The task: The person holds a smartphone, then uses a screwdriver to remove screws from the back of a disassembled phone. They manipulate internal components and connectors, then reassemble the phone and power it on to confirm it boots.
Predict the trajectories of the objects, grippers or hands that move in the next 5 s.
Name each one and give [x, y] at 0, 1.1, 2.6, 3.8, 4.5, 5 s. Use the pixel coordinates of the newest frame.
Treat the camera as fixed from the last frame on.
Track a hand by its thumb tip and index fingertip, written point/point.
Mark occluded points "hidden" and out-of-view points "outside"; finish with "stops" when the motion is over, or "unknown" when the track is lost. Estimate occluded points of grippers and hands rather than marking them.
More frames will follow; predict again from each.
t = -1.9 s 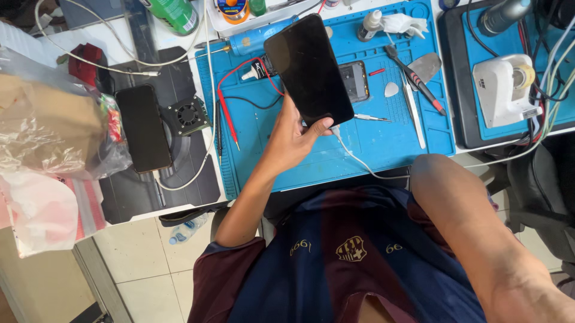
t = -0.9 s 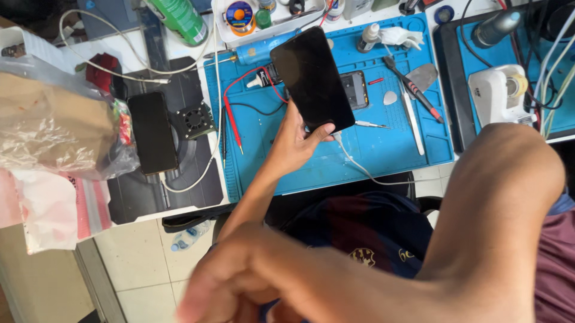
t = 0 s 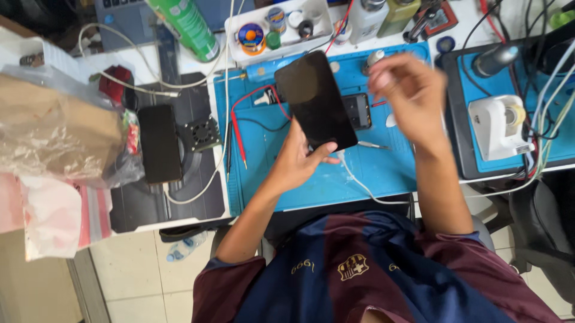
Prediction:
black Vivo smartphone with open back: [315, 103] [320, 104] [332, 129] [333, 135] stops
left hand: [333, 145]/[308, 96] [336, 143]/[319, 101] [339, 176]/[342, 130] [338, 182]/[343, 135] stops
right hand: [378, 77]/[376, 70] [347, 111]/[350, 101] [359, 136]/[331, 63] [354, 143]/[330, 80] stops

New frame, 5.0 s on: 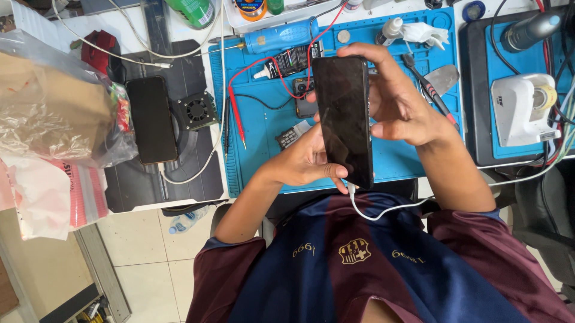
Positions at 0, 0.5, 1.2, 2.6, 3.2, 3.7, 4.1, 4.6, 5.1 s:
right hand: [367, 132]/[346, 55] [363, 133]/[344, 53] [365, 133]/[346, 57] [375, 133]/[348, 57] stops

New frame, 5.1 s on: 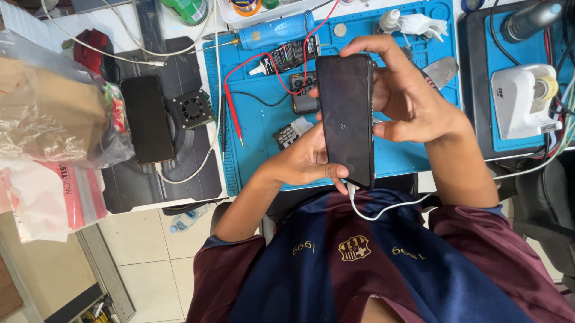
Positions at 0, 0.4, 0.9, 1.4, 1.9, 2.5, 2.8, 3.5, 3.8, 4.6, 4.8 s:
left hand: [346, 172]/[351, 107] [346, 172]/[359, 119] stops

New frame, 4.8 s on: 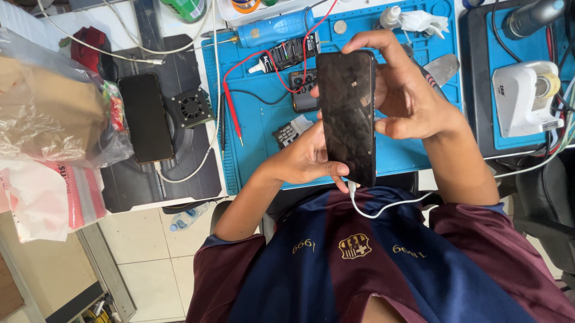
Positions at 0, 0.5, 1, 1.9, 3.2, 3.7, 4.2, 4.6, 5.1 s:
black Vivo smartphone with open back: [347, 118] [348, 118] [347, 117] [347, 117] [331, 82] [333, 79] [336, 86] [346, 96] [353, 115]
left hand: [346, 169]/[356, 115] [346, 169]/[355, 113] [347, 169]/[359, 117] [347, 169]/[358, 116] [348, 130]/[329, 79] [350, 127]/[321, 74] [322, 136]/[319, 78] [381, 123]/[395, 117] [393, 127]/[418, 121]
right hand: [379, 128]/[349, 48] [379, 128]/[352, 49] [378, 126]/[352, 52] [380, 126]/[351, 50] [380, 87]/[352, 77] [368, 110]/[363, 93] [373, 118]/[366, 101] [394, 131]/[379, 118] [403, 147]/[387, 134]

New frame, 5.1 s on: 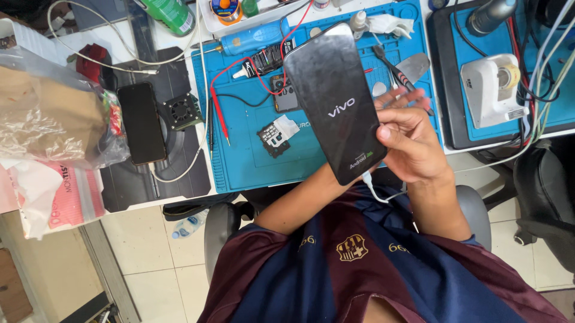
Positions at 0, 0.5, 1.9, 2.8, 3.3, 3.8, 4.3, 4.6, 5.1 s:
black Vivo smartphone with open back: [335, 104] [356, 86] [309, 87] [308, 113] [334, 136] [331, 122] [334, 145] stops
white charging cable: [390, 198] [390, 198] [390, 198] [458, 180] [478, 160] [487, 152] [487, 152] [487, 152] hidden
left hand: [379, 120]/[403, 113] [319, 100]/[330, 80] [335, 76]/[263, 40] [314, 116]/[269, 78] [351, 154]/[305, 111] [330, 121]/[291, 85] [290, 155]/[273, 119] [290, 156]/[273, 117] [284, 146]/[260, 102]
right hand: [383, 131]/[368, 121] [397, 124]/[385, 107] [345, 114]/[339, 95] [433, 182]/[434, 176] [442, 159]/[448, 135] [358, 144]/[334, 102] [353, 166]/[342, 122] [351, 162]/[342, 124] [353, 165]/[347, 131]

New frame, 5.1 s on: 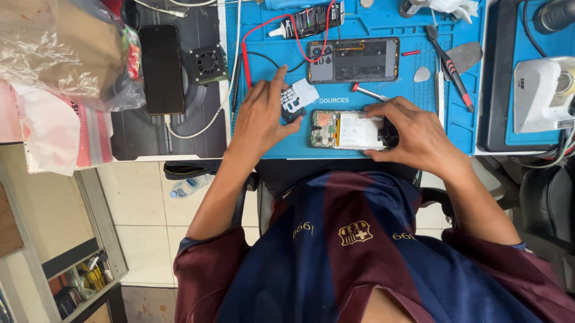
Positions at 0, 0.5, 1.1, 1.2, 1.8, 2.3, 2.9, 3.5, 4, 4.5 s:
black Vivo smartphone with open back: [353, 130] [351, 120] stops
black motherboard cover with silver patches: [296, 99] [324, 112] stops
left hand: [299, 120]/[282, 66] [320, 138]/[316, 80] [321, 140]/[325, 92] [321, 140]/[324, 91] [316, 139]/[317, 83] [314, 137]/[316, 85] [314, 136]/[323, 93] [314, 136]/[320, 98] [315, 136]/[319, 103] [314, 136]/[317, 111]
right hand: [369, 151]/[370, 114] [365, 143]/[367, 106] [333, 137]/[328, 102] [332, 139]/[327, 103] [331, 138]/[327, 115] [331, 139]/[326, 119] [334, 135]/[327, 115] [333, 134]/[327, 117] [332, 136]/[327, 121] [331, 140]/[328, 120]

